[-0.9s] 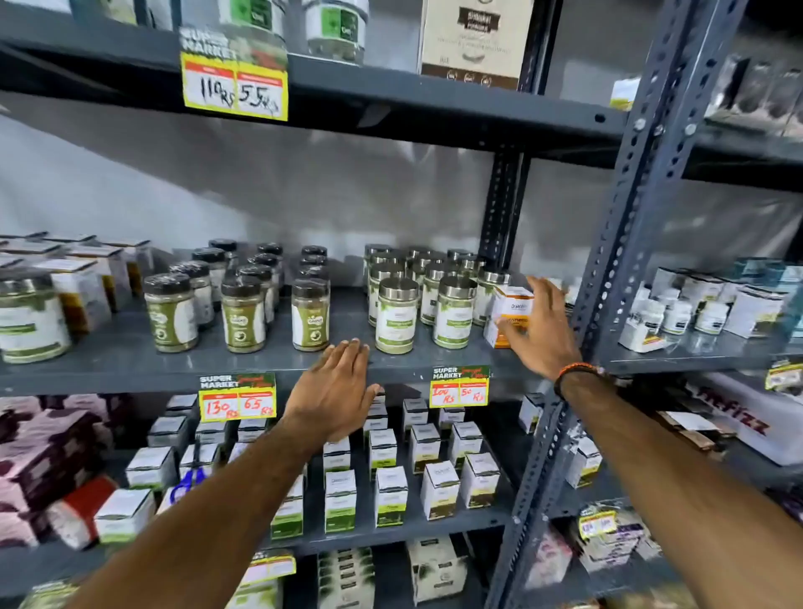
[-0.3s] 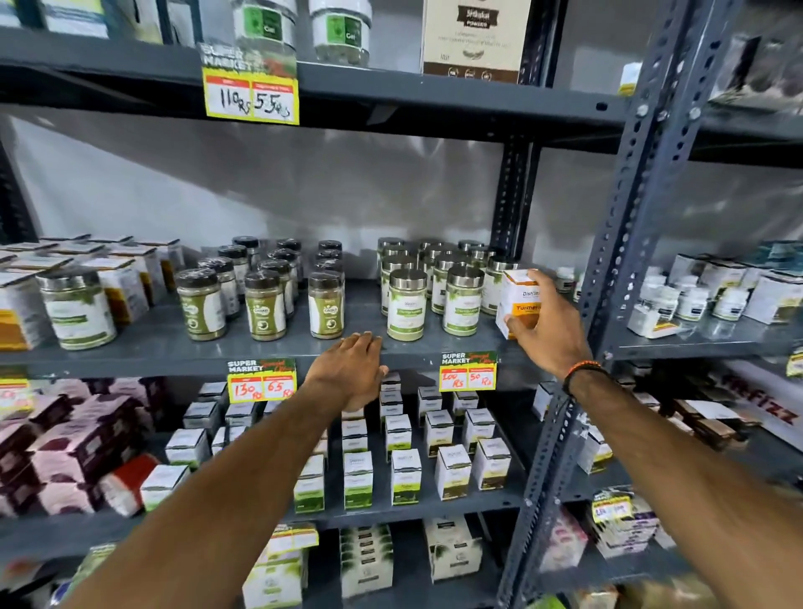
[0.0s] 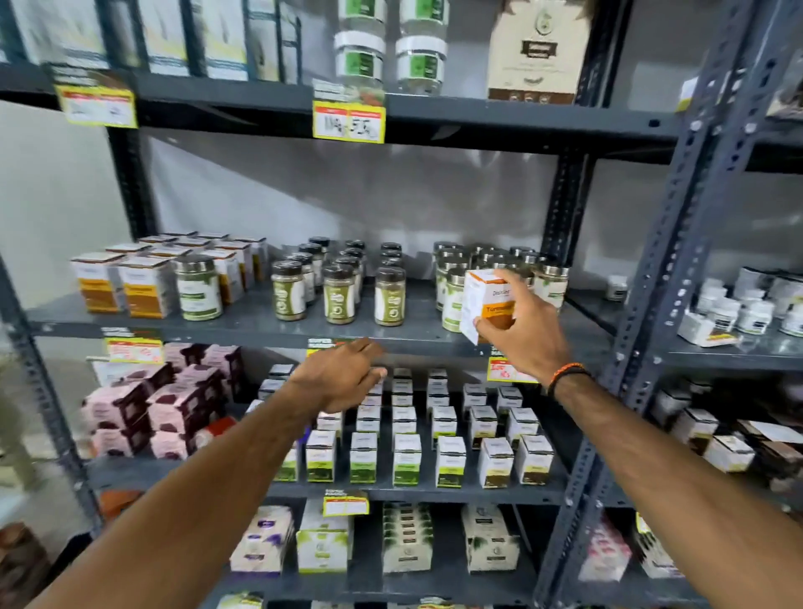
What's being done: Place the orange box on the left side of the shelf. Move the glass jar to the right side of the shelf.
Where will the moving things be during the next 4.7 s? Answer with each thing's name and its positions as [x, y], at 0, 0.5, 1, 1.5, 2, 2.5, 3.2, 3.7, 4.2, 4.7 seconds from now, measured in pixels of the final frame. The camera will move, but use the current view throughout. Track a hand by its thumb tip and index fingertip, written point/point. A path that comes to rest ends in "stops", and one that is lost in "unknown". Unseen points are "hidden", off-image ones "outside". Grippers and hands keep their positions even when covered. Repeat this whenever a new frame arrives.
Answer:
orange and white turmeric box: [487, 305] [246, 296] [238, 295] [231, 291] stops
glass jar with metal lid and white-green label: [197, 288] [197, 288] [197, 288] [197, 288] [189, 285] [157, 263] [517, 336] [596, 309] [577, 307] [566, 303]
left hand: [383, 369]/[383, 349] [78, 336]/[81, 316] [75, 338]/[55, 318] [85, 327]/[84, 301] [87, 329]/[84, 302] [82, 330]/[78, 303] [343, 354]/[321, 331] [450, 350]/[431, 325] [436, 346]/[431, 320] [435, 346]/[428, 324]
right hand: [478, 321]/[494, 271] [223, 311]/[243, 263] [210, 305]/[238, 267] [199, 299]/[239, 255] [164, 274]/[209, 256] [147, 252]/[187, 233] [507, 323]/[533, 297] [583, 299]/[608, 280] [556, 317]/[598, 291] [544, 331]/[565, 319]

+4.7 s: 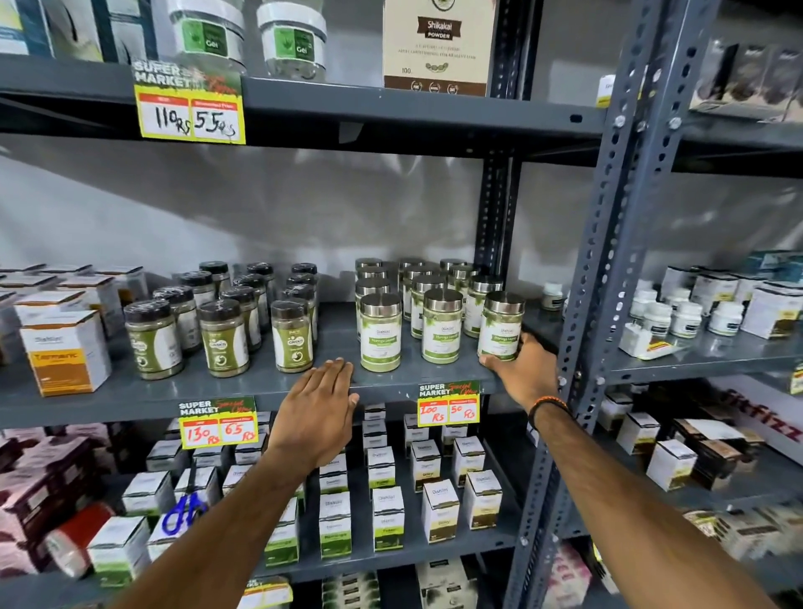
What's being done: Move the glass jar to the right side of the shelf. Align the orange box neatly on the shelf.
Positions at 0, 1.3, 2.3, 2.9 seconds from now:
orange and white turmeric box: [65, 353] [65, 353] [52, 346] [11, 350]
glass jar with metal lid and white-green label: [501, 328] [410, 356] hidden hidden
left hand: [351, 394]/[345, 364] outside outside outside
right hand: [480, 359]/[502, 343] [104, 393]/[145, 341] [16, 376]/[65, 351] outside/[20, 377]

